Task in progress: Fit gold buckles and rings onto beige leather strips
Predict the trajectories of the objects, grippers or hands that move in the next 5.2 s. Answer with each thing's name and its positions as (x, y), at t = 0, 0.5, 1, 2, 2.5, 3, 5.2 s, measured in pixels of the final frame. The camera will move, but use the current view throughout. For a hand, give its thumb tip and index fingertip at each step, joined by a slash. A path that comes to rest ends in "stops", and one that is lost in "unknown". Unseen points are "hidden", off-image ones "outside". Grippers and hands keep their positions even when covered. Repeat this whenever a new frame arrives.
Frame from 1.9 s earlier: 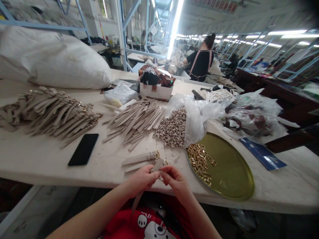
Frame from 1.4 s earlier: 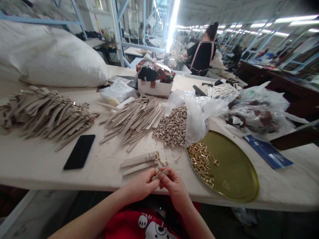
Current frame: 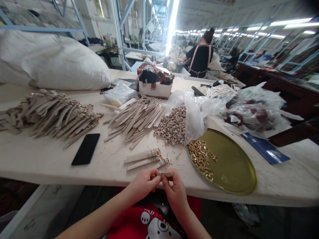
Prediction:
beige leather strip: (164, 174) (165, 159) (161, 158) (163, 168) (160, 163) (160, 171) (154, 194)
gold buckle: (159, 173) (160, 158) hidden hidden (166, 166) (166, 166) (164, 189)
small beige ring: hidden hidden (172, 141) (165, 169) (162, 163) (162, 169) (155, 195)
left hand: (162, 176)/(158, 182) (164, 161)/(161, 161) (161, 156)/(159, 160) (166, 172)/(162, 177) (163, 165)/(161, 163) (161, 168)/(159, 169) (154, 199)/(154, 209)
right hand: (164, 175)/(163, 177) (171, 155)/(167, 160) (176, 144)/(173, 145) (167, 169)/(160, 169) (170, 162)/(165, 167) (163, 167)/(162, 169) (157, 193)/(156, 193)

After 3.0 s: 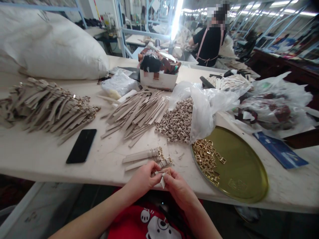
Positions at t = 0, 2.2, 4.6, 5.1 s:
beige leather strip: (160, 177) (148, 213) (143, 208) (144, 176)
gold buckle: (167, 172) (164, 198) hidden hidden
small beige ring: (162, 175) (154, 205) hidden hidden
left hand: (161, 174)/(160, 173) (153, 212)/(152, 222) (148, 207)/(139, 224) (149, 159)/(147, 159)
right hand: (164, 174)/(163, 175) (156, 203)/(155, 201) unknown

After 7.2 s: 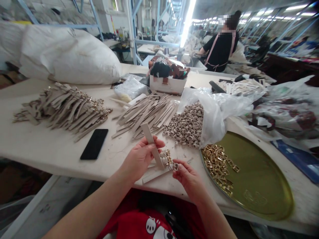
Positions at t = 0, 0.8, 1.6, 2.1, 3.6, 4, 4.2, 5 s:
beige leather strip: (153, 146) (166, 203) (175, 178) (171, 184) (181, 166) (171, 177) (169, 180) (170, 180)
gold buckle: hidden hidden hidden hidden (209, 159) (179, 182) (172, 189) (175, 171)
small beige ring: (175, 167) (174, 183) (178, 179) (176, 184) hidden hidden hidden hidden
left hand: (157, 147)/(157, 141) (169, 186)/(175, 180) (173, 182)/(170, 185) (169, 187)/(166, 193) (182, 173)/(178, 176) (174, 187)/(171, 188) (168, 189)/(167, 190) (166, 187)/(162, 195)
right hand: (179, 164)/(175, 160) (173, 184)/(171, 178) (181, 178)/(178, 176) (181, 183)/(175, 177) (208, 160)/(206, 163) (175, 185)/(174, 187) (171, 191)/(171, 192) (181, 174)/(182, 171)

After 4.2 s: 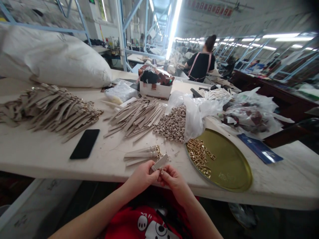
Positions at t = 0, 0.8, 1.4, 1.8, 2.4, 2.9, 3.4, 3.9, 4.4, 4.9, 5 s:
beige leather strip: (159, 165) (160, 167) (164, 169) (162, 173) (158, 168) (164, 169) (164, 174) (160, 169) (164, 156) (160, 169) (160, 171)
gold buckle: (161, 171) (164, 159) (167, 164) (167, 167) (155, 169) (159, 170) hidden hidden hidden hidden hidden
small beige ring: hidden hidden hidden hidden hidden hidden hidden (180, 139) (170, 154) (164, 167) (162, 170)
left hand: (159, 172)/(157, 173) (157, 172)/(154, 179) (163, 173)/(160, 178) (160, 176)/(156, 182) (158, 172)/(156, 179) (162, 174)/(157, 180) (165, 177)/(166, 179) (161, 170)/(158, 177) (164, 157)/(163, 163) (160, 172)/(163, 169) (158, 173)/(161, 168)
right hand: (161, 171)/(161, 174) (169, 160)/(170, 159) (172, 163)/(174, 155) (168, 169)/(171, 158) (157, 171)/(156, 169) (161, 170)/(162, 173) (186, 160)/(182, 165) (179, 141)/(179, 140) (170, 153)/(170, 158) (165, 166)/(165, 165) (166, 168)/(165, 169)

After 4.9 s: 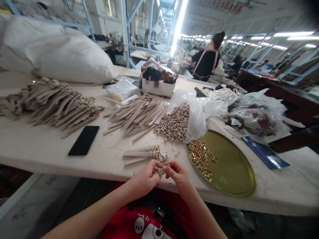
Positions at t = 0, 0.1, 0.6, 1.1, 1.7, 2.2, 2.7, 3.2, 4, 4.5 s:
beige leather strip: (159, 171) (159, 173) (155, 181) (157, 182) (156, 181) (152, 196) (152, 191) (154, 172) (154, 172) (154, 178)
gold buckle: hidden hidden (160, 181) (164, 178) (168, 182) (166, 184) (164, 187) hidden hidden (163, 178)
small beige ring: (164, 169) (161, 172) (157, 179) (159, 180) (157, 181) (155, 195) (154, 191) (156, 172) (155, 171) (156, 178)
left hand: (159, 174)/(162, 171) (157, 175)/(160, 169) (159, 180)/(155, 177) (160, 182)/(156, 180) (157, 185)/(159, 181) (156, 197)/(153, 203) (155, 192)/(151, 200) (157, 175)/(152, 183) (155, 176)/(154, 182) (155, 181)/(151, 189)
right hand: (165, 169)/(165, 167) (165, 171)/(165, 171) (160, 181)/(158, 183) (161, 180)/(162, 183) (160, 181)/(159, 181) (161, 192)/(159, 194) (160, 188)/(158, 189) (161, 172)/(159, 171) (160, 174)/(157, 172) (160, 180)/(158, 179)

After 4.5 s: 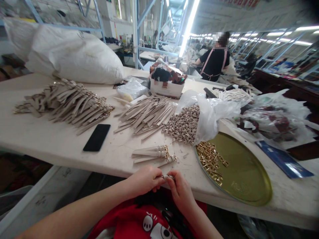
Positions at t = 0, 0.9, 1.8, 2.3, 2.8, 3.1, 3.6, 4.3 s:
beige leather strip: (163, 177) (147, 153) (148, 157) stops
beige leather strip: (152, 133) (160, 123) (162, 199) (158, 158) (157, 163) (155, 157) (162, 163) (165, 175)
gold buckle: (172, 177) hidden hidden hidden (172, 157) stops
small beige ring: hidden hidden hidden hidden hidden (174, 137) (175, 153) (170, 169)
left hand: (164, 180)/(160, 188) (155, 130)/(156, 130) (174, 183)/(176, 188) (166, 163)/(165, 162) (167, 162)/(169, 160) (162, 156)/(165, 157) (165, 165)/(168, 170) (164, 176)/(160, 185)
right hand: (169, 179)/(167, 179) (151, 156)/(153, 142) (175, 158)/(176, 164) (181, 157)/(175, 159) (176, 139)/(175, 139) (175, 140)/(173, 140) (175, 153)/(176, 154) (172, 170)/(172, 167)

